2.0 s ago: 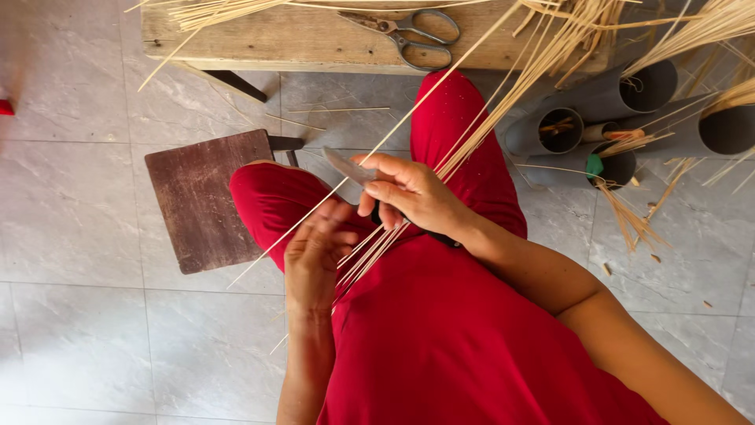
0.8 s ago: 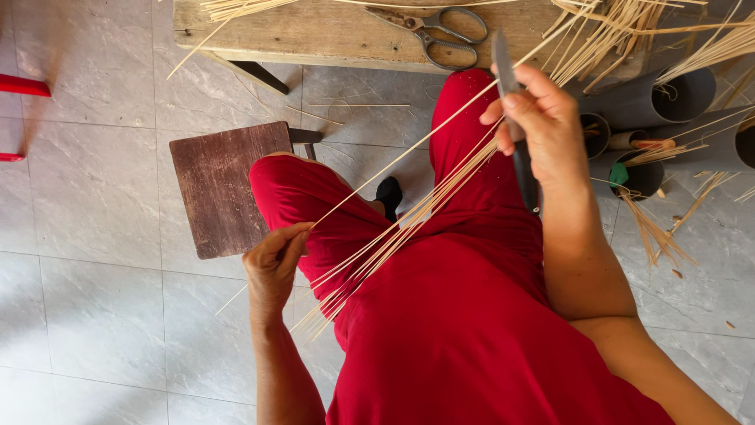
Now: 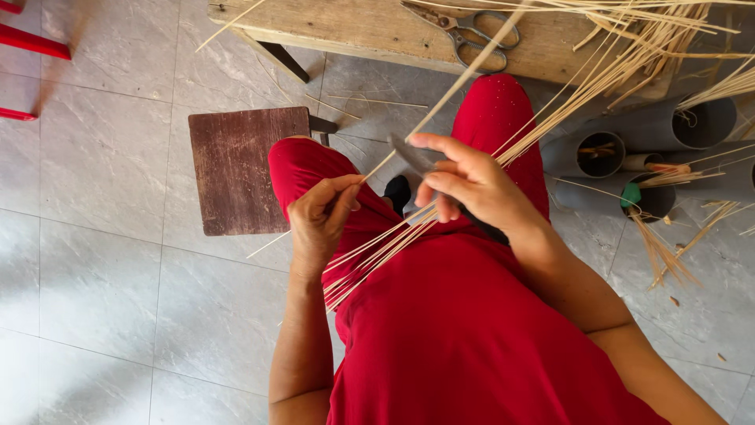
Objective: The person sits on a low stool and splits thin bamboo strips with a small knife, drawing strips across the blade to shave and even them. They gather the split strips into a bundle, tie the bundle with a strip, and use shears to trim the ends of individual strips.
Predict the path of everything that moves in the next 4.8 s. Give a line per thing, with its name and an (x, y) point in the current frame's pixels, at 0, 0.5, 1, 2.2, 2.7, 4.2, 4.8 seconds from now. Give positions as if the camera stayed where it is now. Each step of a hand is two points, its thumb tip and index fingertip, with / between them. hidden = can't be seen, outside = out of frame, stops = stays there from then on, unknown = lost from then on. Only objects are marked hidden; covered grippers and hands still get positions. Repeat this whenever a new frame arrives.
small black-handled knife: (439, 179) (495, 146) (651, 121) (510, 153) (517, 151) (600, 127) (548, 115)
single thin bamboo strip: (395, 150) (419, 141) (405, 149) (452, 144) (452, 147) (423, 151) (440, 139)
left hand: (355, 187)/(357, 178) (330, 202)/(332, 195) (291, 221)/(294, 213) (369, 199)/(371, 195) (370, 203)/(371, 199) (411, 159)/(417, 150) (448, 167)/(437, 153)
right hand: (435, 177)/(419, 141) (485, 120)/(474, 98) (667, 72)/(670, 47) (501, 137)/(485, 114) (508, 136)/(494, 109) (592, 105)/(615, 54) (562, 81)/(562, 52)

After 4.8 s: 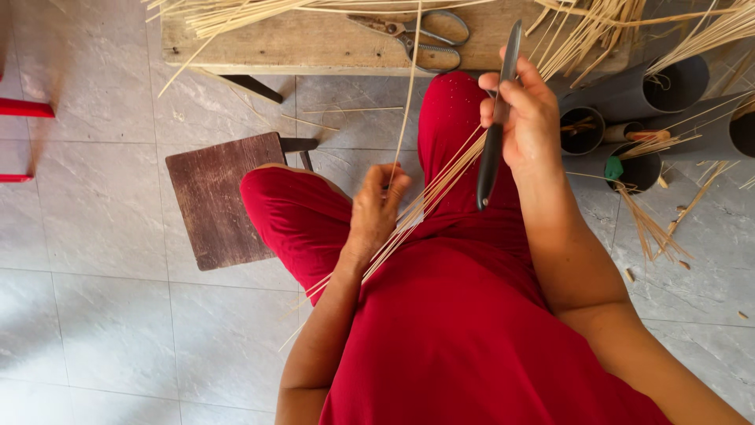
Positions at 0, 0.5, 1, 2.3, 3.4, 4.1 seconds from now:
small black-handled knife: (499, 116) hidden hidden (514, 3) stops
thin bundle of bamboo strips: (458, 168) (401, 137) (101, 291) (42, 189) (479, 177) (202, 282)
left hand: (410, 180)/(399, 167) (361, 220)/(369, 219) outside/(7, 250) (236, 163)/(242, 165) (330, 255)/(339, 260) (114, 242)/(118, 226)

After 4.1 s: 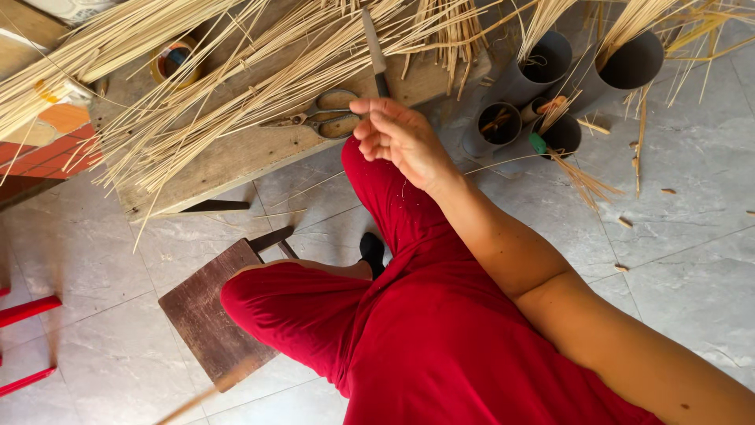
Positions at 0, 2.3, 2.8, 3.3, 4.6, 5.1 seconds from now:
thin bundle of bamboo strips: (206, 396) (171, 195) (209, 198) (177, 178) hidden hidden
thick bundle of bamboo strips: (634, 21) hidden hidden (108, 287) outside outside
flat bamboo tying strip: hidden hidden hidden (198, 177) hidden (123, 391)
left hand: (129, 393)/(130, 378) (216, 241)/(241, 228) (222, 213)/(236, 198) (208, 206)/(222, 188) (43, 352)/(43, 346) (164, 337)/(155, 330)

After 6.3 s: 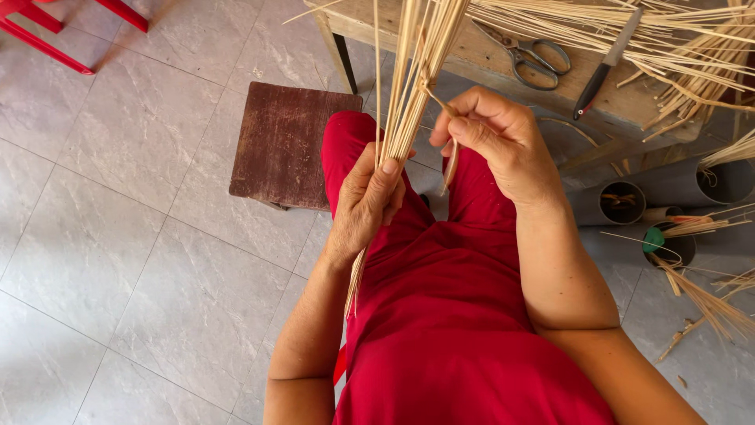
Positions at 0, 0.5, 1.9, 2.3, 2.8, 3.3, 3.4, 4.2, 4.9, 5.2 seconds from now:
thick bundle of bamboo strips: (403, 118) (431, 127) (435, 148) (444, 152) (451, 160) (452, 161) (450, 164) stops
flat bamboo tying strip: (448, 114) (449, 126) (450, 138) (459, 143) (469, 146) (476, 147) (475, 151) (475, 148) (474, 152) (474, 154)
left hand: (389, 159)/(412, 153) (427, 166)/(434, 163) (425, 170)/(433, 158) (436, 177)/(442, 161) (442, 182)/(447, 167) (444, 182)/(449, 172) (441, 182)/(446, 171) (444, 184)/(450, 184) stops
right hand: (457, 115)/(444, 117) (434, 132)/(427, 110) (453, 143)/(469, 147) (462, 144)/(477, 150) (469, 151)/(483, 157) (483, 144)/(490, 138) (478, 149)/(489, 143) (481, 153)/(487, 149) (484, 152)/(493, 147) (487, 150)/(494, 150)

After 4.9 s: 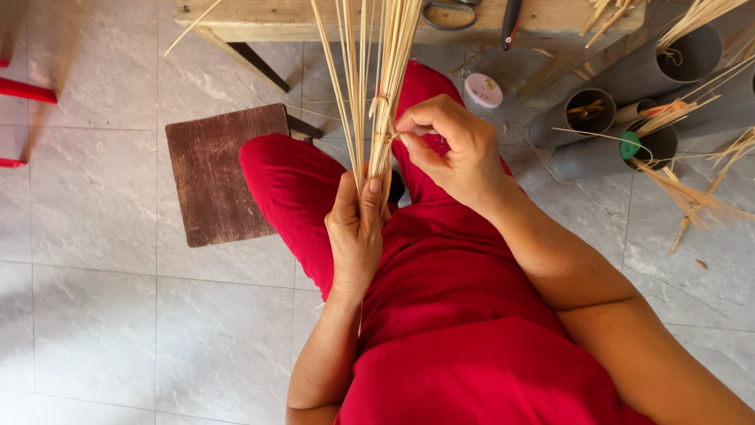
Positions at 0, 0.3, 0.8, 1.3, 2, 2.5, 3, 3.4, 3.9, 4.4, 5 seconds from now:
thick bundle of bamboo strips: (377, 153) (378, 159) (383, 158) (386, 161) (387, 160) (389, 165) (393, 163) (393, 163) (391, 162) (386, 164) (379, 164)
flat bamboo tying strip: (390, 136) (392, 137) (399, 139) (402, 140) (435, 126) (439, 148) (450, 128) (446, 113) (437, 94) (404, 141) (402, 145)
left hand: (374, 179)/(383, 174) (378, 181)/(382, 173) (381, 180)/(391, 180) (384, 182)/(394, 178) (381, 181)/(401, 173) (376, 183)/(409, 178) (391, 188)/(396, 177) (382, 186)/(407, 183) (380, 181)/(407, 174) (373, 180)/(406, 177) (373, 185)/(400, 179)
right hand: (403, 131)/(407, 124) (405, 127)/(410, 127) (413, 129)/(417, 126) (416, 130)/(422, 125) (490, 92)/(475, 100) (451, 116)/(448, 108) (414, 141)/(421, 135) (423, 131)/(429, 127) (408, 138)/(418, 138) (414, 151)/(417, 140) (429, 145)/(422, 141)

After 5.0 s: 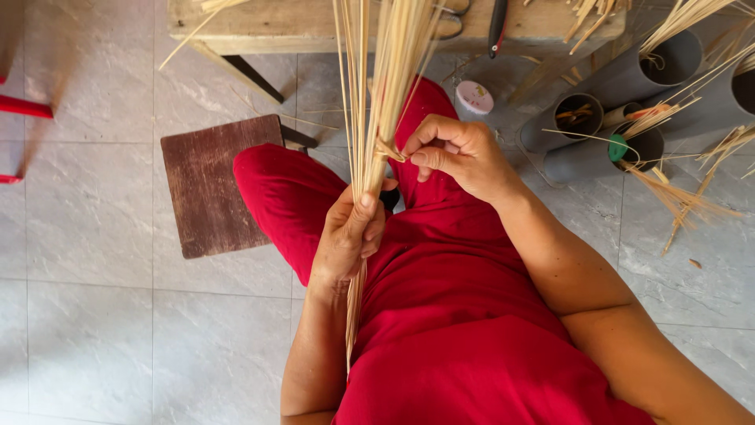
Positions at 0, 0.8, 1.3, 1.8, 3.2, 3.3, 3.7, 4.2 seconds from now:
thick bundle of bamboo strips: (370, 171) (435, 176) (449, 199) (294, 175) (401, 165) (390, 159) (409, 163) (422, 180)
flat bamboo tying strip: (393, 152) (534, 84) (598, 82) (663, 80) (364, 171) (357, 173) (396, 209) (415, 194)
left hand: (366, 192)/(392, 186) (403, 208)/(427, 224) (386, 233)/(405, 251) (298, 210)/(324, 216) (389, 184)/(385, 149) (382, 180)/(379, 147) (400, 190)/(394, 166) (415, 195)/(408, 168)
right hand: (418, 152)/(412, 148) (650, 24)/(637, 20) unknown

